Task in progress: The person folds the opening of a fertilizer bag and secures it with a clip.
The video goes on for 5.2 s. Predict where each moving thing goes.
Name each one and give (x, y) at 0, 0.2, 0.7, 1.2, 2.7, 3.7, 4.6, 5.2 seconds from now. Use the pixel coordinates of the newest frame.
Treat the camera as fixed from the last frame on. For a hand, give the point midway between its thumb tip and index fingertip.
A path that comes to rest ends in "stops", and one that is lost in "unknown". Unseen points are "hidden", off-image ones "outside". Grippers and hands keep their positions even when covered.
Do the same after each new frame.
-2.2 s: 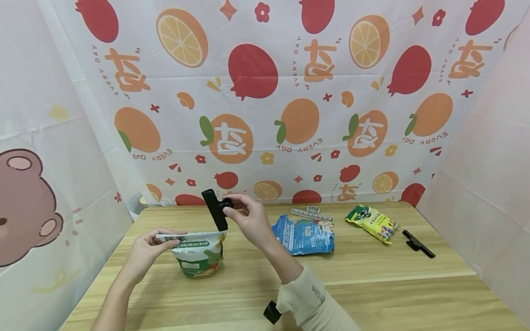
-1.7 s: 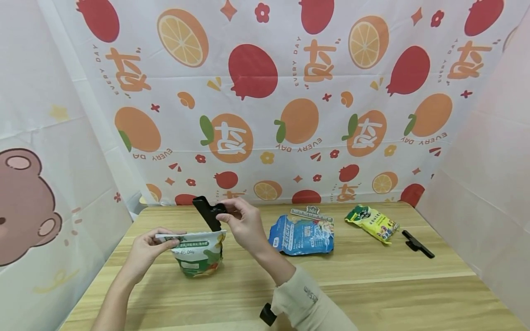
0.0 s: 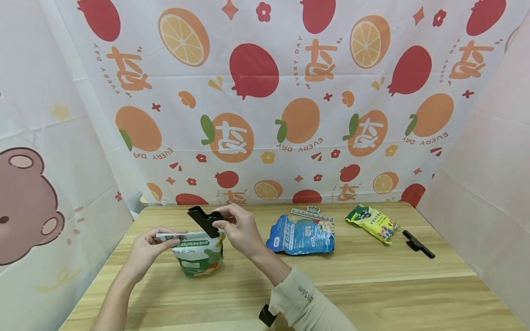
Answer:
black bag clip: (205, 221) (205, 221) (202, 224) (196, 226) (174, 234) stops
right hand: (198, 220) (198, 220) (193, 223) (186, 225) (168, 232) (166, 234) (167, 238) (165, 234)

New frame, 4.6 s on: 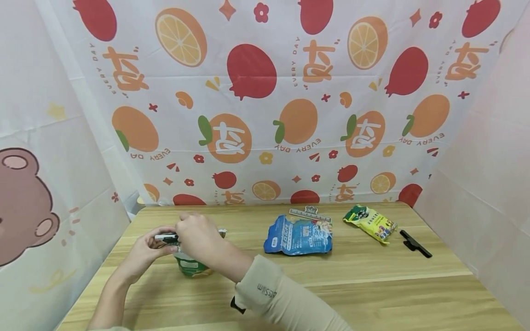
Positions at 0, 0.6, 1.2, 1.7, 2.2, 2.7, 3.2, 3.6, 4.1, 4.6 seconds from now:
black bag clip: (169, 237) (172, 236) (182, 233) (186, 233) (185, 233) (186, 232) (186, 233) (187, 232) (188, 227) (190, 219)
green and white fertilizer bag: (189, 262) (190, 260) (191, 257) (196, 255) (196, 254) (195, 253) (195, 253) (196, 252) (196, 250) (198, 245)
left hand: (162, 240) (162, 239) (162, 239) (162, 240) (162, 240) (162, 239) (164, 248) (168, 249) (169, 245) (169, 244)
right hand: (164, 239) (163, 235) (169, 229) (194, 235) (197, 244) (192, 248) (193, 250) (194, 253) (196, 249) (197, 247)

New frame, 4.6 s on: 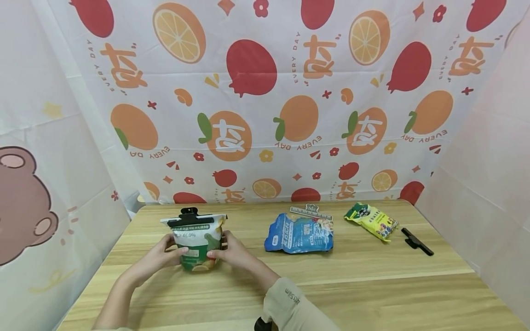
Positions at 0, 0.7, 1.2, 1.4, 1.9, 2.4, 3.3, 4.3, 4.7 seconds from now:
black bag clip: (190, 218) (195, 208) (197, 206) (198, 206) (199, 207) (201, 210) (201, 223) stops
left hand: (169, 242) (173, 242) (173, 241) (172, 242) (170, 243) (170, 245) (168, 253) stops
right hand: (197, 245) (199, 241) (200, 243) (199, 244) (198, 245) (196, 249) (193, 257) (191, 255) (189, 254)

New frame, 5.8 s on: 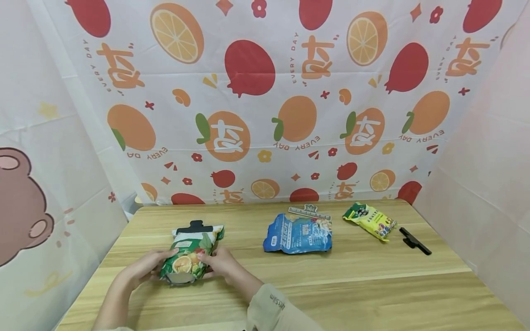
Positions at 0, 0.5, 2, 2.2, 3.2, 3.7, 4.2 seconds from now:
right hand: (184, 258) (184, 258) (209, 250) (219, 244) (302, 212) (305, 219) (304, 219)

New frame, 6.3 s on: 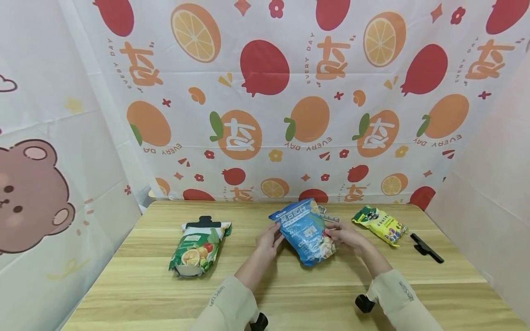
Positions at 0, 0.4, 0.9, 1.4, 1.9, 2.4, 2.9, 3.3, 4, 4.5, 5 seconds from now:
blue fertilizer bag: (305, 233) (304, 231) (302, 230) (300, 232) (299, 236) (298, 236) (297, 237) (297, 243) stops
left hand: (266, 224) (265, 216) (263, 213) (259, 217) (258, 226) (258, 228) (264, 219) (272, 226) (268, 224) (277, 229) (283, 231)
right hand: (312, 230) (312, 235) (309, 239) (306, 244) (303, 245) (317, 226) (304, 228) (304, 228) (305, 223) (296, 227) (287, 232)

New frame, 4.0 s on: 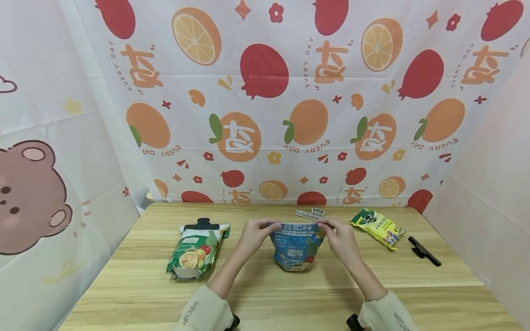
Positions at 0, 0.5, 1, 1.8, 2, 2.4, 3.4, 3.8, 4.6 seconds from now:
left hand: (266, 225) (276, 231) (282, 233) (272, 234) (270, 234) (274, 239) (275, 239) (277, 238) (273, 232)
right hand: (303, 225) (295, 229) (286, 234) (292, 234) (297, 233) (294, 239) (290, 238) (287, 239) (298, 230)

